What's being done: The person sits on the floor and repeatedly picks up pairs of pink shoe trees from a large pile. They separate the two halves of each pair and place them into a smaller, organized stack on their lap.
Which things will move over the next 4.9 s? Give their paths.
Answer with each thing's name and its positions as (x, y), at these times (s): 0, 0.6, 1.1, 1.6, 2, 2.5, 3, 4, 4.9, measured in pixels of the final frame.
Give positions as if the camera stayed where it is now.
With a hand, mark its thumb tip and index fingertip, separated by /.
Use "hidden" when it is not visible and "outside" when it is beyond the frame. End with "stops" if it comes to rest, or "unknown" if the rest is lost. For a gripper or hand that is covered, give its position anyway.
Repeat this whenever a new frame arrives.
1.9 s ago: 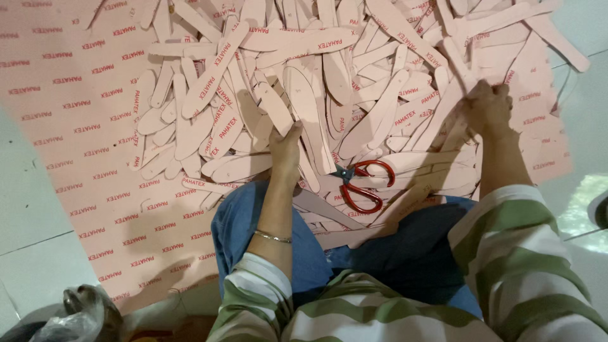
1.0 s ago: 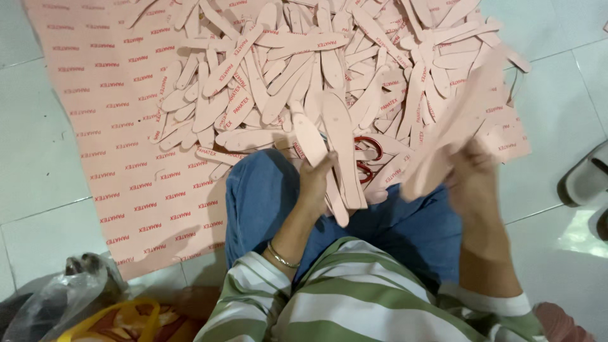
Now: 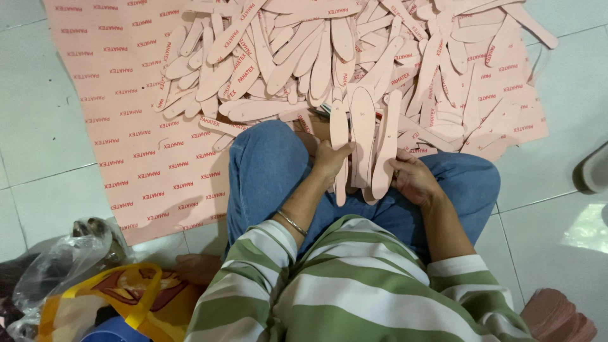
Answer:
stack of pink insole cutouts: (353, 144) (354, 144) (350, 144) (339, 137) (324, 131) (322, 127) (322, 127) (340, 144) (410, 144)
small bunch of pink insole cutouts: (387, 145) (394, 146) (389, 149) (417, 128) hidden hidden hidden hidden hidden
plain pink insole cutout: hidden hidden hidden hidden (402, 136) (407, 129) (385, 138) (354, 131) hidden
left hand: (354, 144)/(353, 144) (357, 143)/(359, 141) (349, 147)/(352, 146) (340, 137)/(341, 133) (324, 129)/(325, 124) (323, 126)/(324, 123) (325, 125)/(325, 119) (347, 142)/(352, 143) (221, 82)/(201, 70)
right hand: (392, 160)/(383, 152) (394, 157)/(386, 154) (380, 158)/(374, 156) (392, 166)/(388, 144) (396, 141)/(402, 130) (424, 143)/(400, 141) (407, 138)/(380, 144) (342, 160)/(363, 123) (403, 154)/(398, 144)

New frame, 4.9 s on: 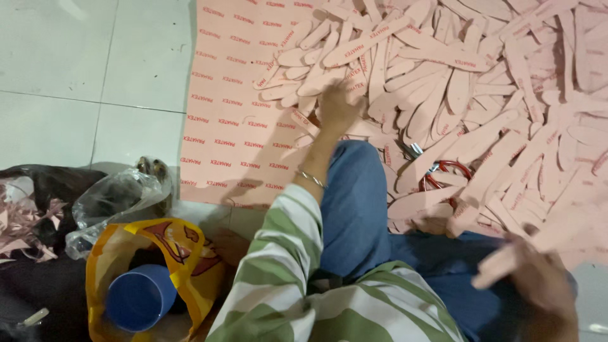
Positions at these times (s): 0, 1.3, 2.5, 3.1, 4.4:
stack of pink insole cutouts: (541, 239) (533, 234) (520, 221) (515, 211) (570, 242)
pile of pink insole cutouts: (442, 100) (433, 83) (428, 79) (433, 83) (500, 97)
left hand: (365, 99)/(349, 80) (317, 80)/(298, 65) (299, 46)/(269, 36) (328, 50)/(316, 44) (377, 74)/(380, 22)
right hand: (529, 246)/(522, 231) (526, 232)/(528, 220) (517, 225)/(518, 212) (508, 212)/(509, 202) (556, 249)/(556, 227)

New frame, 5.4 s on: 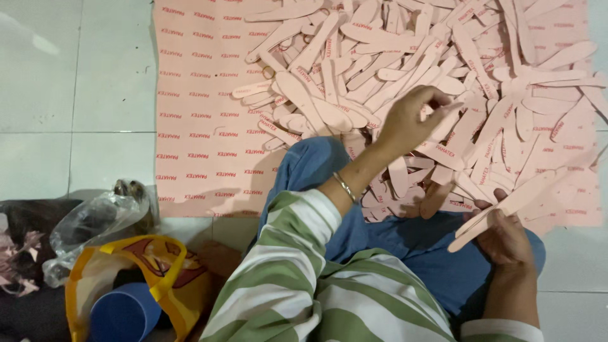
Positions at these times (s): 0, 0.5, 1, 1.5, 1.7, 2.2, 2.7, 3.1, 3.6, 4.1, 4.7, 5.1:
stack of pink insole cutouts: (508, 207) (420, 207) (418, 201) (415, 194) (419, 191) (412, 183) (400, 176) (409, 185) (405, 177) (407, 181) (391, 172) (403, 178)
plain pink insole cutout: (439, 123) (397, 209) (402, 196) (401, 195) (400, 194) (402, 182) hidden hidden hidden hidden hidden hidden
left hand: (446, 112)/(442, 105) (401, 158)/(406, 157) (398, 152)/(403, 149) (409, 161)/(421, 164) (408, 160)/(430, 163) (405, 147)/(427, 153) (401, 143)/(424, 142) (411, 157)/(431, 164) (410, 149)/(427, 161) (407, 150)/(424, 155) (388, 143)/(402, 145) (407, 165)/(421, 160)
right hand: (500, 211)/(498, 196) (424, 219)/(420, 194) (421, 204)/(417, 180) (402, 205)/(417, 174) (404, 204)/(422, 174) (412, 200)/(420, 172) (423, 196)/(437, 168) (420, 202)/(393, 193) (409, 187)/(409, 169) (395, 189)/(411, 166) (386, 189)/(395, 168) (392, 189)/(406, 169)

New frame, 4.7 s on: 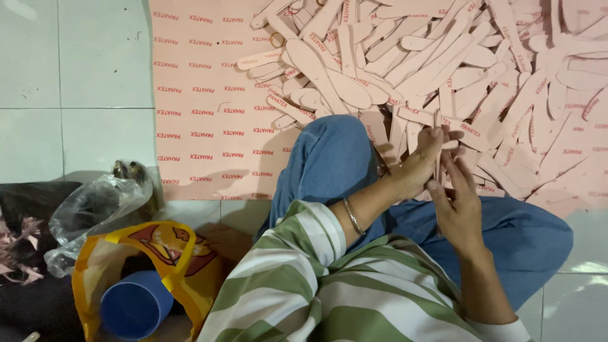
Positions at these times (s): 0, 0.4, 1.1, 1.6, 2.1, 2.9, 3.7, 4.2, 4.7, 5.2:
stack of pink insole cutouts: (439, 161) (452, 169) (458, 183) (504, 187) (474, 185) (510, 211) (502, 209) (468, 202) (477, 195) (463, 205)
wide pink insole cutout: (340, 84) (340, 84) (340, 84) (340, 84) (340, 84) (304, 78) (352, 95) (421, 192) (435, 196) (433, 200)
long pink insole cutout: (315, 76) (315, 76) (315, 76) (315, 76) (315, 76) (330, 65) (356, 67) stops
left hand: (438, 128)/(450, 130) (458, 154)/(470, 147) (450, 207)/(450, 216) (470, 162)/(462, 170) (407, 132)/(409, 123) (292, 78)/(283, 72) (286, 72)/(300, 58) (426, 144)/(435, 137) (470, 169)/(477, 168) (475, 170)/(496, 192)
right hand: (433, 183)/(446, 157) (443, 183)/(459, 159) (471, 213)/(477, 182) (492, 199)/(512, 181) (458, 199)/(472, 185) (508, 217)/(507, 199) (508, 220)/(504, 201) (469, 220)/(470, 181) (480, 213)/(479, 183) (520, 218)/(502, 211)

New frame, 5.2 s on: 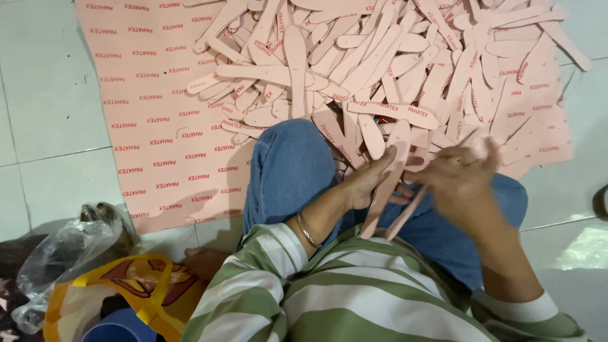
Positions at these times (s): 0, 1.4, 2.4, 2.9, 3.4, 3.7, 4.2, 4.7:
stack of pink insole cutouts: (389, 181) (394, 187) (393, 171) (405, 170) (431, 157) (418, 170) (421, 173) (428, 185)
left hand: (393, 146)/(420, 163) (335, 127)/(318, 94) (303, 127)/(291, 102) (464, 270)/(466, 266) (454, 248)/(460, 231) (423, 173)/(416, 169) (421, 170)/(422, 170) (431, 179)/(423, 177)
right hand: (434, 182)/(418, 178) (381, 201)/(372, 194) (391, 184)/(374, 174) (396, 184)/(383, 175) (426, 174)/(421, 168) (411, 187)/(407, 180) (428, 186)/(418, 184) (415, 205)/(407, 213)

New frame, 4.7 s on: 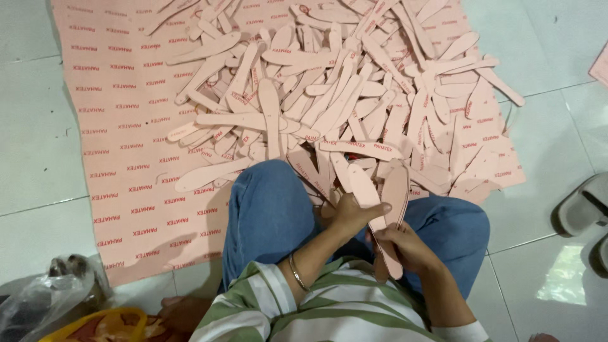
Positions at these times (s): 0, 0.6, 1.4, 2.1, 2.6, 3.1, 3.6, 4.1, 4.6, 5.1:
stack of pink insole cutouts: (386, 214) (390, 192) (381, 198) (367, 229) (331, 186) (352, 212) (365, 201) (369, 201) (372, 201) hidden
pile of pink insole cutouts: (347, 100) (347, 100) (347, 100) (347, 100) (347, 100) (347, 100) (347, 100) (334, 91) (335, 93) (330, 94)
left hand: (387, 208)/(381, 206) (388, 212)/(380, 202) (373, 194)/(367, 196) (380, 221)/(384, 234) (340, 167)/(343, 187) (371, 221)/(376, 214) (378, 204)/(375, 207) (369, 215)/(370, 216) (369, 213)/(364, 214) (369, 212)/(373, 212)
right hand: (377, 233)/(371, 241) (381, 231)/(379, 209) (380, 224)/(379, 226) (363, 256)/(368, 237) (352, 237)/(348, 248) (355, 202)/(349, 174) (319, 132)/(314, 106) (270, 91)/(277, 65) (282, 78)/(287, 62) (270, 103)/(264, 81)

